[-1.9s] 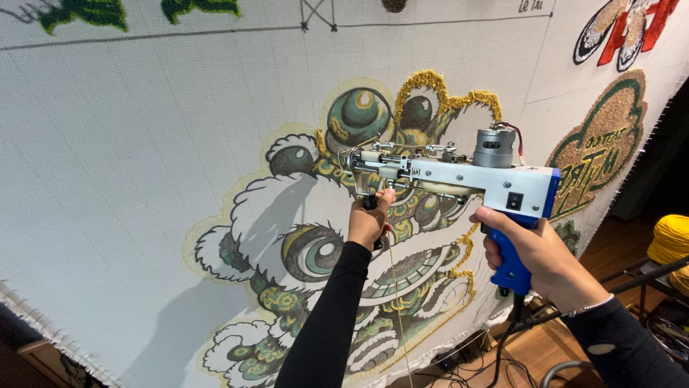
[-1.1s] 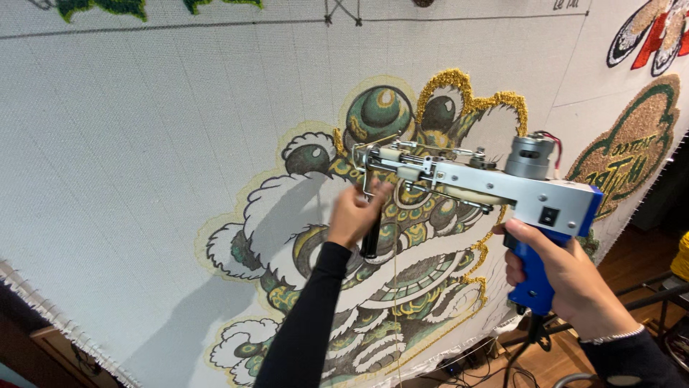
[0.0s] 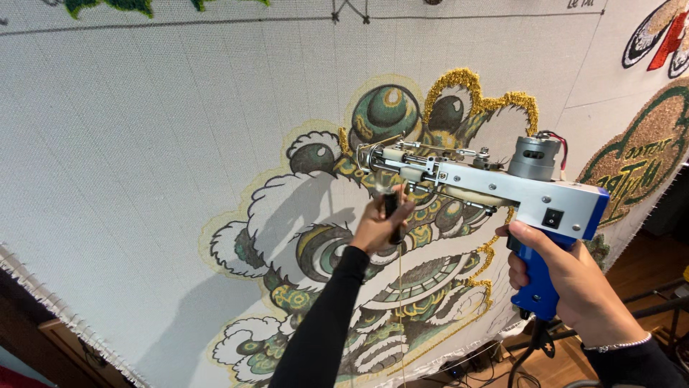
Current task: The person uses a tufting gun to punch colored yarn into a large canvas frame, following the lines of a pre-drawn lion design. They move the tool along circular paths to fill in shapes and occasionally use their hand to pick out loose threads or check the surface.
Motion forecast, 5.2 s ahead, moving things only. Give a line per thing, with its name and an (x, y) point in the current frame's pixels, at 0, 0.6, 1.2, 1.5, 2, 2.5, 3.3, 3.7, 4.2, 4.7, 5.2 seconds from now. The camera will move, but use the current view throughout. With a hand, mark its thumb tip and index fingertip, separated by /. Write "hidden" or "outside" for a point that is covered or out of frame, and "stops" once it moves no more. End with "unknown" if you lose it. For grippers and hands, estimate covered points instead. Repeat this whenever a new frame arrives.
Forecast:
blue and white tufting gun: (515, 194) (498, 190) (494, 190) (478, 184) (447, 191) (440, 192) (446, 177) (449, 173) (456, 171) stops
yellow yarn strand: (402, 291) (395, 291) (393, 292) (390, 291) (383, 276) (378, 270) (386, 263) (382, 260) (379, 262) (368, 260) (390, 262)
left hand: (407, 204)/(401, 191) (403, 196)/(406, 195) (400, 195)/(403, 195) (392, 187)/(395, 191) (378, 181)/(380, 187) (372, 182)/(371, 185) (373, 171)/(369, 164) (374, 165)/(373, 164) (378, 164)/(374, 161) (374, 166)/(374, 161) (382, 161)/(381, 164)
right hand: (515, 227)/(503, 235) (497, 223)/(486, 233) (491, 223)/(482, 233) (471, 219)/(472, 226) (434, 224)/(435, 231) (424, 225)/(428, 232) (428, 211)/(432, 217) (430, 207)/(432, 214) (436, 205)/(434, 213) (433, 199)/(428, 216) (438, 205)/(441, 210)

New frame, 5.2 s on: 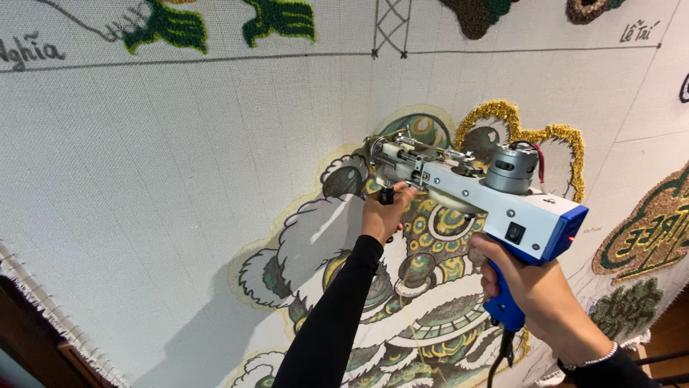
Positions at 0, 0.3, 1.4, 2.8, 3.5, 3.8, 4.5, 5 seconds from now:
blue and white tufting gun: (495, 205) (520, 211) (537, 239) (484, 220) (492, 206) (491, 198) (550, 191) (590, 206)
yellow yarn strand: (418, 296) (437, 299) (428, 324) (411, 304) (407, 288) (406, 286) (443, 293) (448, 304)
left hand: (412, 191)/(410, 193) (423, 202)/(423, 197) (428, 237)/(433, 242) (406, 205)/(404, 203) (407, 191)/(403, 189) (407, 181)/(406, 180) (434, 188)/(422, 187) (452, 196)/(453, 195)
right hand: (476, 244)/(478, 249) (505, 254)/(497, 252) (534, 282)/(516, 285) (467, 251)/(469, 261) (472, 239)/(473, 247) (471, 233)/(473, 246) (543, 234)/(525, 233) (585, 254)/(557, 253)

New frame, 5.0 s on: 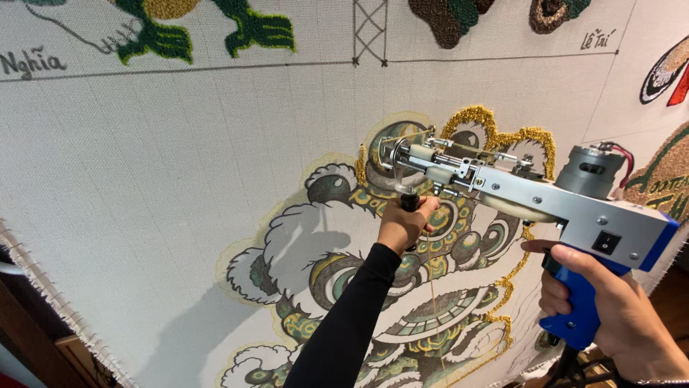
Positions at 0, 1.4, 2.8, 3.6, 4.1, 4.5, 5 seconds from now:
blue and white tufting gun: (560, 205) (524, 233) (469, 226) (471, 217) (476, 208) (475, 200) (485, 197)
yellow yarn strand: (433, 302) (424, 315) (410, 301) (394, 293) (389, 291) (398, 287) (424, 286)
left hand: (435, 198)/(437, 197) (426, 231)/(425, 233) (395, 212)/(393, 211) (395, 205)/(392, 200) (396, 196)/(393, 193) (395, 192)/(396, 191) (401, 190)/(399, 186)
right hand: (554, 249)/(531, 249) (522, 274)/(501, 277) (451, 255)/(455, 266) (452, 245)/(455, 260) (456, 236)/(456, 250) (458, 230)/(457, 245) (466, 229)/(460, 242)

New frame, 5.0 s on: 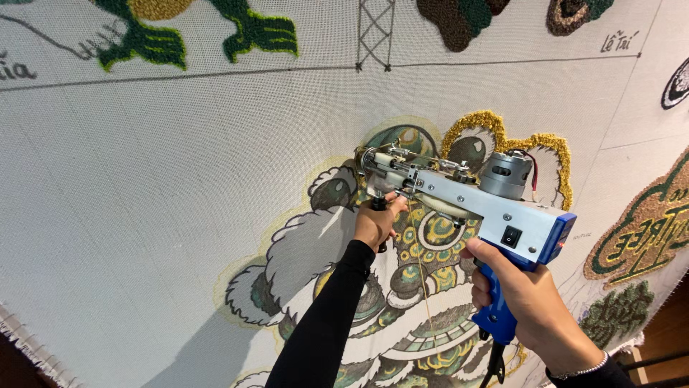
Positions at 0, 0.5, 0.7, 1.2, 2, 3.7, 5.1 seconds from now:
blue and white tufting gun: (491, 209) (489, 201) (492, 199) (519, 193) (602, 266) (487, 330) (579, 350)
yellow yarn strand: (426, 300) (408, 290) (402, 293) (424, 292) (477, 348) (638, 282) outside
left hand: (401, 199)/(400, 195) (400, 193)/(399, 191) (400, 188)/(401, 187) (420, 196)/(414, 185) (469, 261)/(478, 264) (406, 317)/(404, 324) (443, 329)/(438, 331)
right hand: (474, 246)/(466, 259) (472, 238)/(471, 255) (475, 233)/(472, 252) (512, 231)/(497, 240) (560, 331)/(514, 303) (676, 216)/(681, 220) (597, 380)/outside

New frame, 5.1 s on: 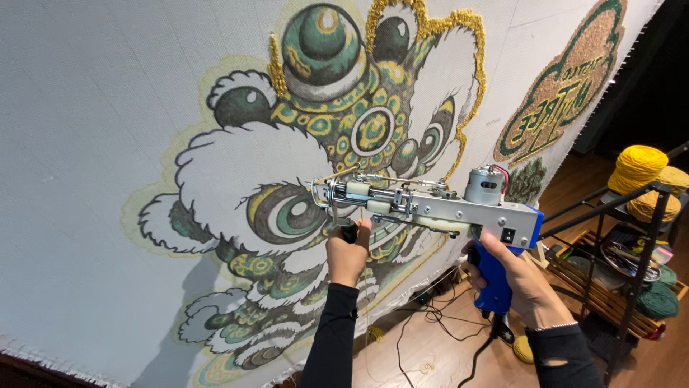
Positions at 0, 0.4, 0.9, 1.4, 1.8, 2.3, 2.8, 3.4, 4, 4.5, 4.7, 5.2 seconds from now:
blue and white tufting gun: (476, 217) (481, 166) (476, 83) (461, 81) (426, 88) (395, 100) (405, 95) (400, 90) (417, 80) (500, 79) (493, 88) (463, 90)
yellow yarn strand: (368, 313) (367, 275) (360, 235) (353, 232) (347, 224) (335, 216) (339, 218) (334, 211) (328, 208) (361, 208) (362, 220) (351, 225)
left hand: (366, 223)/(363, 226) (377, 177)/(366, 179) (368, 113)/(358, 116) (359, 111)/(351, 115) (342, 107)/(341, 117) (322, 101)/(327, 100) (328, 103)/(322, 96) (325, 96)/(322, 95) (329, 89)/(326, 83) (371, 100)/(379, 107) (372, 109)/(378, 112) (357, 123)/(364, 128)
right hand: (486, 236)/(472, 252) (489, 193)/(473, 211) (479, 117)/(470, 136) (463, 114)/(454, 132) (420, 125)/(417, 141) (381, 129)/(384, 144) (385, 125)/(385, 142) (382, 118)/(385, 139) (400, 110)/(391, 130) (504, 121)/(470, 139) (496, 126)/(463, 144) (464, 122)/(439, 143)

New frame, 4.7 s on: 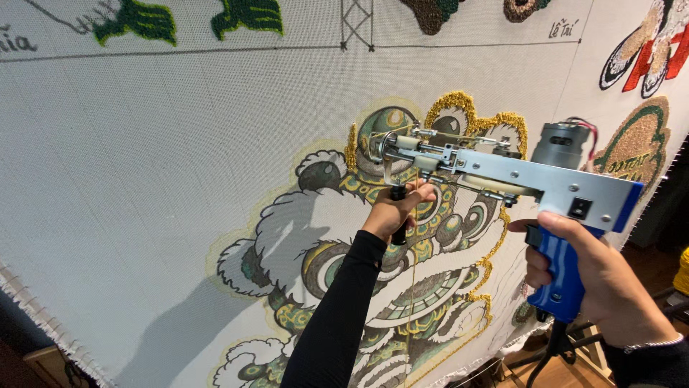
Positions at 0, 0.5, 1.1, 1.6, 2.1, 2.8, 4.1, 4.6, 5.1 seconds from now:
blue and white tufting gun: (538, 181) (510, 180) (465, 181) (462, 177) (468, 162) (528, 172) (501, 185) (461, 184) (464, 175)
yellow yarn strand: (412, 286) (400, 289) (389, 287) (391, 278) (384, 268) (430, 272) (413, 286) (403, 281) (391, 273)
left hand: (426, 188)/(430, 190) (411, 197)/(416, 202) (391, 181)/(396, 190) (384, 176)/(390, 184) (386, 160)/(389, 166) (419, 176)/(423, 176) (407, 195)/(409, 199) (387, 184)/(389, 187) (386, 174)/(387, 174)
right hand: (543, 215)/(512, 226) (514, 210)/(491, 224) (460, 211)/(453, 223) (452, 203)/(449, 220) (458, 188)/(455, 206) (531, 201)/(501, 217) (502, 215)/(482, 229) (455, 210)/(449, 225) (456, 201)/(452, 217)

